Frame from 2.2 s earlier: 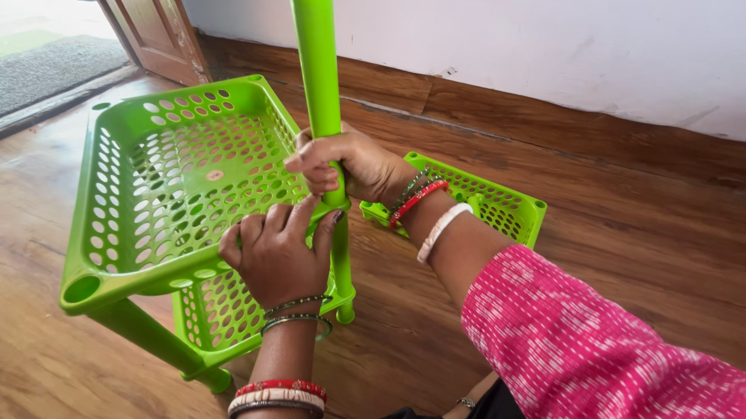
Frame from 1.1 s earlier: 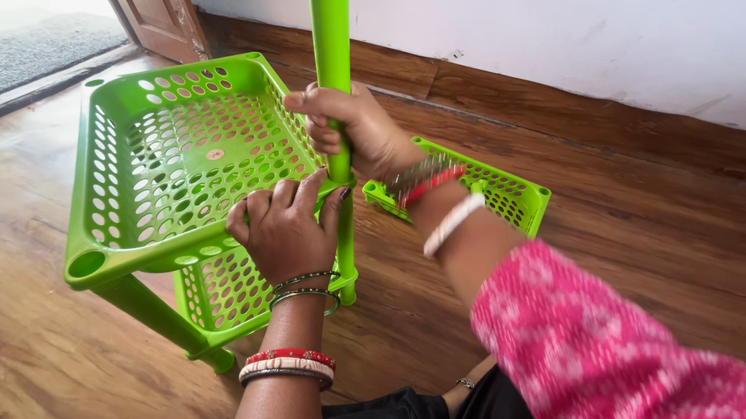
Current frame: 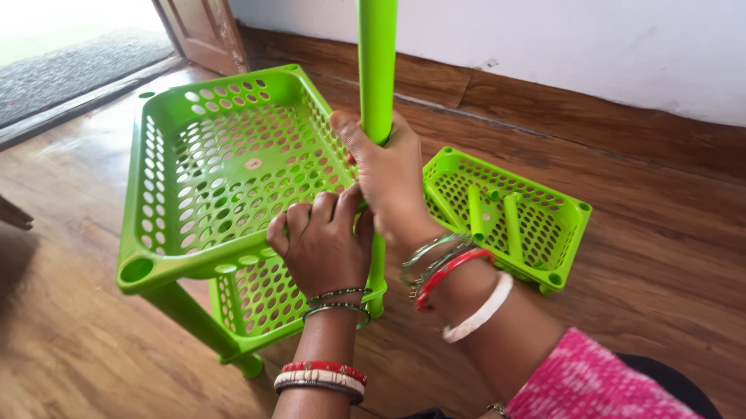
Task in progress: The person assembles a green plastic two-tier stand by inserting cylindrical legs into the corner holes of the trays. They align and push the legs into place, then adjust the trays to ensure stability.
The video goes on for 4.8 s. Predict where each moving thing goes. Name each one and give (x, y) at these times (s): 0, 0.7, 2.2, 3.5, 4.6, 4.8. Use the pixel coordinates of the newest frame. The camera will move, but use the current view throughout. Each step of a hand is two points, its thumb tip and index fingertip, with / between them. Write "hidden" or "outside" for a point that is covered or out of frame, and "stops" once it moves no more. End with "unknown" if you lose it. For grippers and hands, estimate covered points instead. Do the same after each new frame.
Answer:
left hand: (367, 208)/(354, 190) (379, 203)/(355, 186) (367, 204)/(359, 185) (381, 197)/(360, 178) stops
right hand: (338, 120)/(356, 139) (344, 139)/(363, 145) (342, 93)/(356, 128) (412, 37)/(379, 120) (363, 77)/(384, 122) (366, 73)/(377, 124)

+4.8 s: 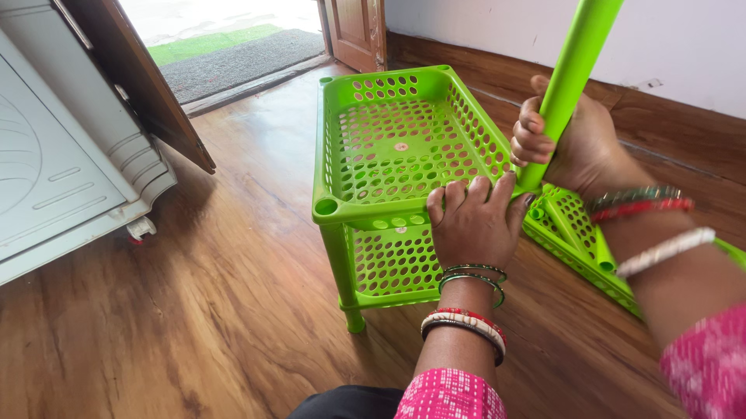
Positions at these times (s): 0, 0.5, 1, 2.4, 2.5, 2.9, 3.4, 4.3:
green plastic cylindrical leg: (569, 81) (568, 77) (571, 79) (578, 78) (582, 80) (583, 76) (586, 79) (592, 85)
left hand: (528, 197)/(508, 176) (515, 194)/(508, 174) (528, 195)/(508, 174) (531, 196)/(510, 181) (533, 195)/(511, 178) (531, 195)/(511, 178) (533, 196)/(513, 180) (535, 196)/(533, 164)
right hand: (542, 76)/(543, 128) (607, 84)/(553, 115) (560, 81)/(539, 124) (588, 87)/(553, 117) (569, 83)/(553, 126) (580, 95)/(551, 121) (577, 89)/(553, 117) (527, 225)/(515, 214)

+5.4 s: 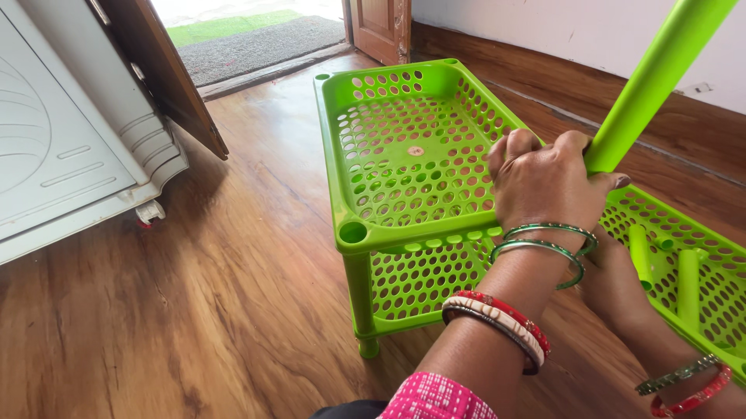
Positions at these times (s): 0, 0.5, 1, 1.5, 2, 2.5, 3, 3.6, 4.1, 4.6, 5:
green plastic cylindrical leg: (650, 84) (648, 96) (643, 96) (641, 98) (635, 100) (636, 104) (635, 104) (637, 104) (635, 107) (631, 108) (629, 108)
left hand: (629, 175)/(586, 150) (614, 175)/(609, 152) (629, 182)/(590, 149) (619, 167)/(614, 144) (629, 171)/(585, 142) (632, 170)/(632, 135) (632, 178)/(600, 136) (621, 174)/(604, 129) (633, 171)/(606, 134) (631, 174)/(620, 141) (617, 169)/(608, 145)
right hand: (564, 250)/(565, 237) (556, 241)/(550, 234) (557, 240)/(553, 227) (551, 237)/(553, 234) (557, 242)/(555, 222) (551, 239)/(553, 232) (553, 238)/(554, 228) (552, 240)/(558, 237) (552, 238)/(552, 230) (548, 241)/(554, 234) (546, 239)/(551, 233)

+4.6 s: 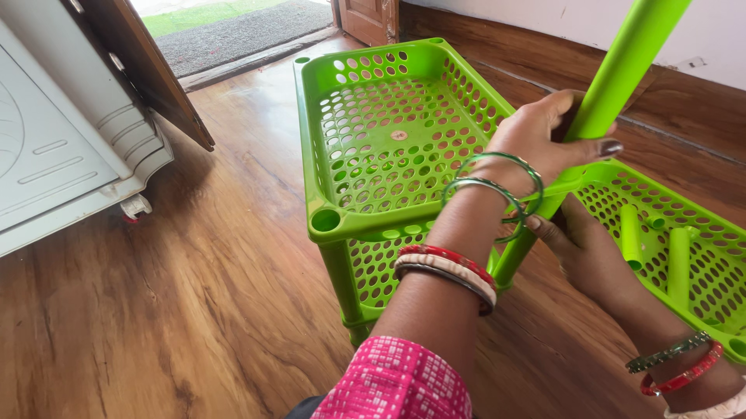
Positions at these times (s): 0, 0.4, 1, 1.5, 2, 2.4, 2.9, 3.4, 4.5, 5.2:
green plastic cylindrical leg: (613, 79) (612, 81) (612, 81) (615, 86) (610, 87) (611, 88) (611, 91) (607, 96) (621, 79) (626, 67)
left hand: (613, 150)/(602, 116) (600, 145)/(590, 120) (611, 145)/(568, 119) (615, 116)/(616, 84) (624, 135)/(585, 110) (620, 111)/(610, 94) (625, 116)/(592, 99) (596, 65)/(600, 66) (540, 52)/(577, 57) (546, 41)/(581, 96)
right hand: (532, 222)/(538, 215) (530, 221)/(535, 214) (531, 221)/(531, 210) (561, 186)/(560, 156) (555, 187)/(553, 157) (549, 161)/(594, 149) (568, 172)/(574, 147) (558, 147)/(593, 121) (607, 43)/(595, 63) (570, 71)/(583, 99)

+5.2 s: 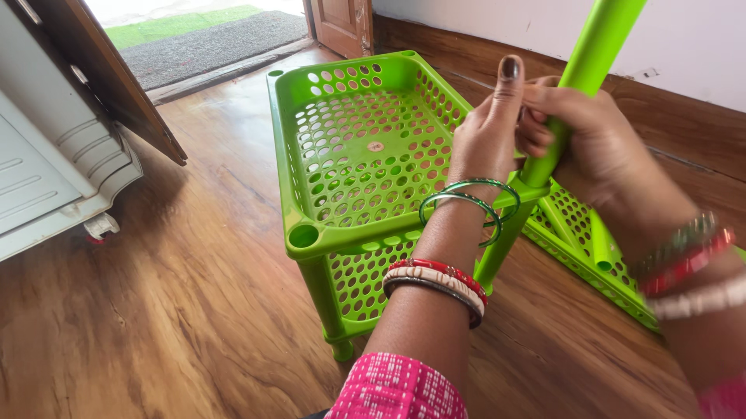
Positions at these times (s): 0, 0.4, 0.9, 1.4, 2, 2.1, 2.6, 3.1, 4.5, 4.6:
left hand: (507, 59)/(543, 109) (510, 64)/(523, 91) (509, 61)/(531, 106) (513, 61)/(541, 106) (516, 59)/(539, 123) (520, 60)/(536, 93) (519, 60)/(541, 109) (517, 59)/(538, 105) (519, 61)/(534, 125) (517, 62)/(533, 127)
right hand: (530, 87)/(543, 113) (534, 61)/(534, 97) (543, 93)/(562, 127) (641, 48)/(542, 113) (576, 49)/(540, 112) (612, 35)/(551, 88) (596, 15)/(569, 78) (576, 16)/(563, 83) (603, 63)/(559, 85) (592, 65)/(548, 93)

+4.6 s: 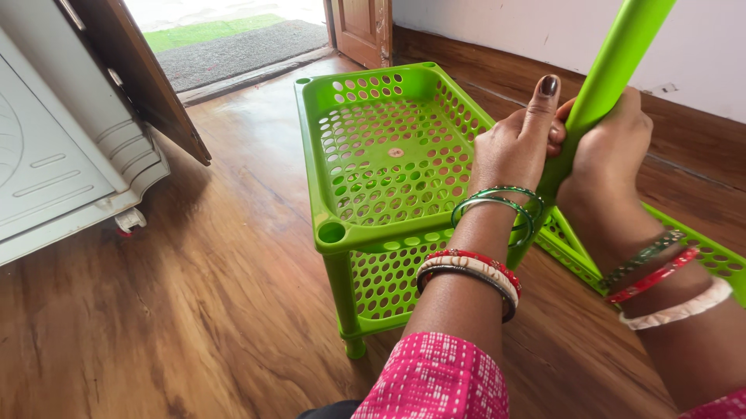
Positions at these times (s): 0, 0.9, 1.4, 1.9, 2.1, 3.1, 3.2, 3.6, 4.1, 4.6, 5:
green plastic cylindrical leg: (598, 93) (604, 91) (608, 82) (608, 81) (615, 81) (624, 89) (620, 93) (618, 94) (611, 113) (615, 117) (620, 122)
green plastic two-tier stand: (403, 183) (405, 182) (405, 182) (404, 182) (403, 182) (408, 187) (409, 189) (408, 188) (403, 199) (410, 197) (412, 197)
left hand: (547, 76)/(560, 138) (549, 75)/(562, 129) (549, 77)/(570, 134) (548, 78)/(561, 136) (543, 78)/(547, 119) (600, 160)/(602, 124) (596, 169)/(596, 141) (603, 174)/(578, 138) (599, 175)/(578, 157) (611, 178)/(568, 157) (600, 186)/(593, 139)
right hand: (621, 79)/(576, 105) (647, 82)/(577, 115) (564, 81)/(582, 133) (629, 76)/(574, 113) (577, 75)/(589, 130) (526, 251)/(519, 231) (527, 251)/(522, 235) (531, 255)/(527, 232) (545, 226)/(556, 214) (554, 230)/(565, 216) (547, 236)/(551, 215)

